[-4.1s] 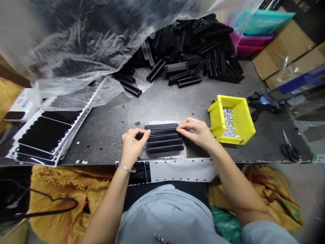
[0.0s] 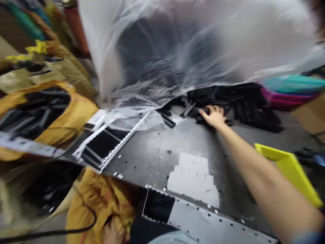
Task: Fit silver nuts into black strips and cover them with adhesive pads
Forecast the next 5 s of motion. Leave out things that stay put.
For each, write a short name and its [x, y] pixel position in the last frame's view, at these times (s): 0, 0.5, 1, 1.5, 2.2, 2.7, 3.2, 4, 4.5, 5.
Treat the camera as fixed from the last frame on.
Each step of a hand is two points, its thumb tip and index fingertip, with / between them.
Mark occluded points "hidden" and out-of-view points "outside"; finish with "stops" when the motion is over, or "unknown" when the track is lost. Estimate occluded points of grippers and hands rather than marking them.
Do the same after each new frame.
bunch of black honeycomb strips: [208, 117] [182, 150] [185, 152] stops
black ribbed strip: hidden [204, 133] [206, 140] stops
frayed orange woven sack: hidden [99, 224] [89, 243] outside outside outside outside outside [80, 242] [84, 243]
right hand: [200, 111]/[205, 108] [184, 151]/[182, 142] outside/[117, 236] [112, 199]/[118, 199] [105, 178]/[112, 179] [107, 154]/[110, 162] [103, 157]/[102, 149] [95, 170]/[91, 173] [90, 167]/[89, 167] [96, 176]/[84, 173]

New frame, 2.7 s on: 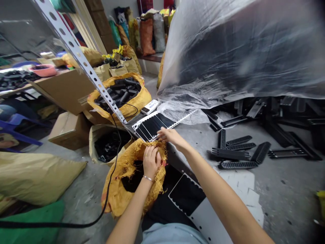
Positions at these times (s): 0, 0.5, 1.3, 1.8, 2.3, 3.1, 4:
frayed orange woven sack: [133, 178] [132, 180] [131, 181] [132, 180] [135, 178] [140, 176] [140, 176]
stack of adhesive pad sheets: [154, 125] [155, 126] [156, 123] [156, 124] [158, 126] [162, 128] [161, 129]
right hand: [160, 130]/[159, 138] [156, 132]/[155, 125] [148, 139]/[144, 140] [146, 135]/[144, 135] [150, 143]/[142, 137] [158, 153]/[157, 152] [158, 154]/[155, 149]

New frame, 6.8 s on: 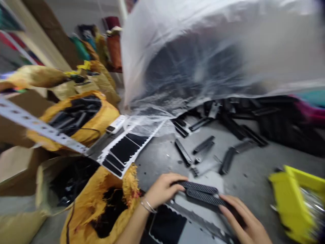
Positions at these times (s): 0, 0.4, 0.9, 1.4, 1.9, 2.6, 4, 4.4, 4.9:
bunch of black honeycomb strips: [203, 194] [204, 194] [220, 201] [207, 196] [209, 194] [214, 199] [214, 194] [212, 188] [211, 189]
black ribbed strip: [227, 161] [227, 161] [227, 161] [227, 161] [227, 161] [221, 168] [210, 146] stops
left hand: [188, 188]/[191, 181] [182, 188]/[187, 171] [215, 211]/[208, 189] [201, 170]/[201, 164] [206, 175]/[205, 168] [194, 177]/[200, 183] [204, 208]/[201, 161] [205, 198]/[208, 165] [206, 206]/[203, 165]

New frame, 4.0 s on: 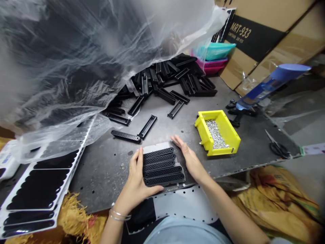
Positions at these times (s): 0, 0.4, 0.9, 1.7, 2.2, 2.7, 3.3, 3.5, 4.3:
handful of silver nuts: hidden hidden [212, 128] [157, 164] [158, 159] [157, 162] stops
left hand: [161, 182]/[141, 148] [160, 173]/[148, 147] [162, 180]/[144, 150] [163, 179]/[150, 151] [153, 156]/[157, 155] [138, 166]/[140, 160] [149, 163]/[154, 159] [141, 169]/[146, 164] [140, 176]/[143, 162]
right hand: [176, 144]/[167, 136] [211, 126]/[204, 121] [210, 139]/[207, 138] [160, 170]/[150, 162] [163, 152]/[163, 152] [167, 158]/[165, 149] [169, 153]/[167, 151] [172, 158]/[168, 153] [174, 156]/[173, 157]

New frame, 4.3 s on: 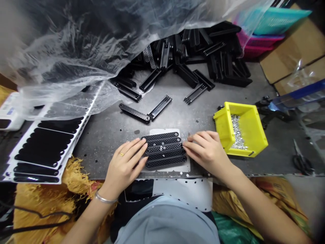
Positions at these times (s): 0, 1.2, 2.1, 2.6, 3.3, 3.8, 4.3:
left hand: [144, 158]/[150, 145] [152, 150]/[158, 147] [152, 169]/[150, 153] [152, 168]/[151, 153] [152, 167]/[151, 155] [153, 158]/[158, 153] [159, 153]/[161, 151]
right hand: [184, 146]/[183, 146] [186, 151]/[184, 150] [186, 168]/[185, 157] [169, 158]/[170, 157] [190, 173]/[185, 165] [181, 162]/[177, 157] [163, 158]/[162, 159]

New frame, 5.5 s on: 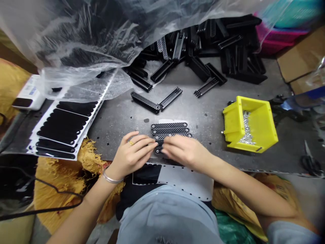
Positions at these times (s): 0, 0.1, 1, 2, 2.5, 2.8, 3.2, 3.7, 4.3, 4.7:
white backing sheet with black pads: [172, 176] [172, 176] [176, 183] [174, 187] [166, 182] [167, 181] [168, 181] [170, 182] [166, 180] [166, 178]
black adhesive pad: hidden hidden [182, 186] [172, 192] [169, 153] [164, 151] [169, 150] [168, 150] [168, 150] hidden
black adhesive pad: hidden hidden hidden hidden [156, 185] [156, 185] [156, 185] [156, 185] [169, 145] [161, 145]
left hand: [149, 150]/[158, 147] [145, 153]/[149, 149] [167, 166]/[157, 173] [161, 168]/[153, 175] [150, 155]/[150, 155] [153, 152]/[156, 149] [155, 150]/[154, 153] [157, 151]/[153, 147] [152, 147]/[151, 144] [154, 144]/[156, 143]
right hand: [166, 150]/[162, 146] [171, 141]/[164, 137] [200, 167]/[194, 157] [172, 171]/[170, 172] [168, 158]/[162, 156] [162, 156]/[157, 155] [182, 153]/[178, 148] [179, 160]/[173, 153] [174, 149]/[166, 143] [161, 148]/[157, 148]

